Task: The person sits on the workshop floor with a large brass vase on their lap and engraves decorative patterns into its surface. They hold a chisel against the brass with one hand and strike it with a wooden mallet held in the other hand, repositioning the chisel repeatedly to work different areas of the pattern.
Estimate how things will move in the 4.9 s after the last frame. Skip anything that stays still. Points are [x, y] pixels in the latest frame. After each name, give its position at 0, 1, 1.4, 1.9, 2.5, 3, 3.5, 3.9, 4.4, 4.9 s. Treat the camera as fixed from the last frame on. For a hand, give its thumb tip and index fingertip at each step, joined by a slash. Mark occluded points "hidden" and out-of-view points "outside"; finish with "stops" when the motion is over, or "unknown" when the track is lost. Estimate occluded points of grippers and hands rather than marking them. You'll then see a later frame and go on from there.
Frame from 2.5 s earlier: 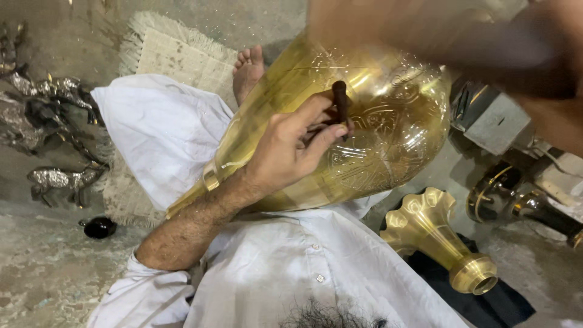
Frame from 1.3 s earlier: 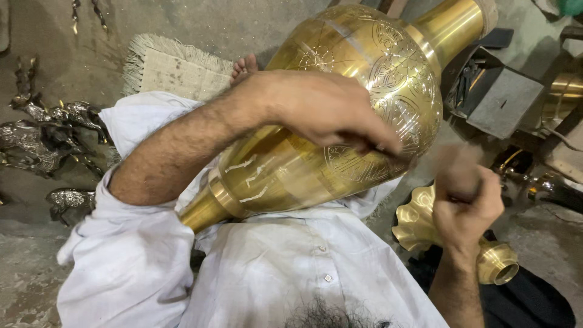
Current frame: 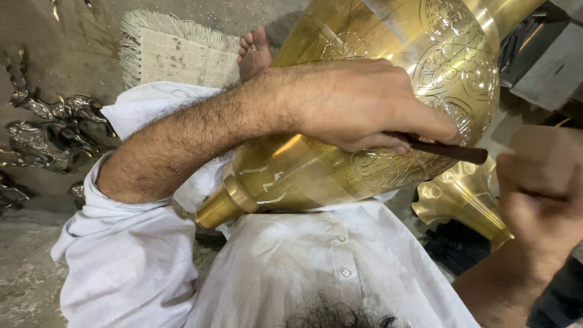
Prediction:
dark metal chisel: [442, 149] [426, 111] [410, 99] [376, 100] [362, 102] [442, 127] [444, 161] [438, 178] [425, 188] [422, 184]
wooden mallet stick: [545, 166] [563, 67] [572, 14] [534, 34] [496, 53] [565, 175] [562, 201] [500, 199] [519, 264] [459, 212]
left hand: [409, 162]/[462, 138] [404, 140]/[426, 95] [397, 130]/[412, 89] [376, 129]/[371, 97] [373, 131]/[371, 101] [411, 149]/[456, 113] [411, 165]/[451, 158] [407, 173]/[428, 169] [396, 173]/[416, 178] [390, 178]/[422, 185]
right hand: [507, 172]/[529, 170] [535, 113]/[547, 99] [536, 67]/[550, 43] [537, 43]/[550, 5] [545, 78]/[563, 33] [516, 161]/[549, 152] [502, 172]/[530, 169] [466, 183]/[490, 184] [454, 184]/[481, 193] [453, 185]/[484, 195]

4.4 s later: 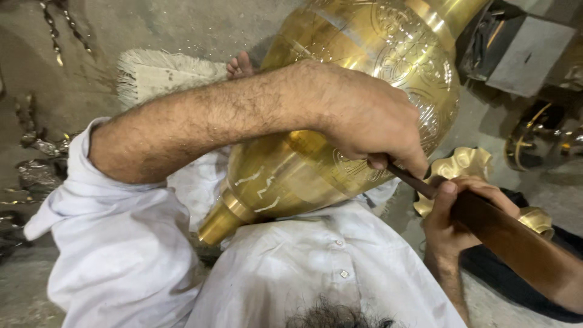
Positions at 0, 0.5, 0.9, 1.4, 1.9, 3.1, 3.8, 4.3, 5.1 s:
dark metal chisel: [410, 179] [406, 176] [416, 163] [396, 138] [393, 119] [327, 114] [328, 120] [395, 136] [313, 79]
wooden mallet stick: [515, 244] [450, 201] [494, 220] [460, 139] [472, 105] [385, 45] [371, 58] [537, 150] [455, 90]
left hand: [381, 169]/[401, 171] [375, 174]/[407, 176] [383, 165]/[416, 169] [373, 149]/[416, 127] [369, 146]/[403, 116] [334, 136]/[324, 111] [330, 135]/[326, 119] [371, 144]/[409, 126] [330, 99]/[323, 74]
right hand: [441, 175]/[468, 180] [440, 176]/[470, 182] [440, 174]/[463, 176] [455, 160]/[477, 152] [474, 140]/[492, 116] [443, 50]/[447, 38] [452, 53]/[454, 40] [486, 142]/[500, 135] [489, 120]/[505, 90]

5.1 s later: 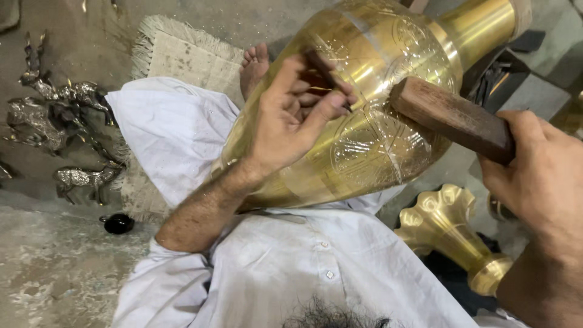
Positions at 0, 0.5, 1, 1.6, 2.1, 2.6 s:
dark metal chisel: [327, 77] [432, 142] [430, 165] [433, 143] [424, 104] [424, 97]
wooden mallet stick: [455, 121] [480, 165] [496, 205] [546, 205] [580, 158] outside
left hand: [339, 99]/[337, 74] [396, 150]/[445, 145] [391, 155]/[438, 170] [395, 147]/[438, 144] [394, 128]/[434, 96] [392, 119]/[429, 80]
right hand: [481, 155]/[501, 129] [473, 184]/[503, 176] [487, 195]/[542, 210] [505, 181]/[546, 187] [532, 159]/[549, 158] [531, 137]/[536, 133]

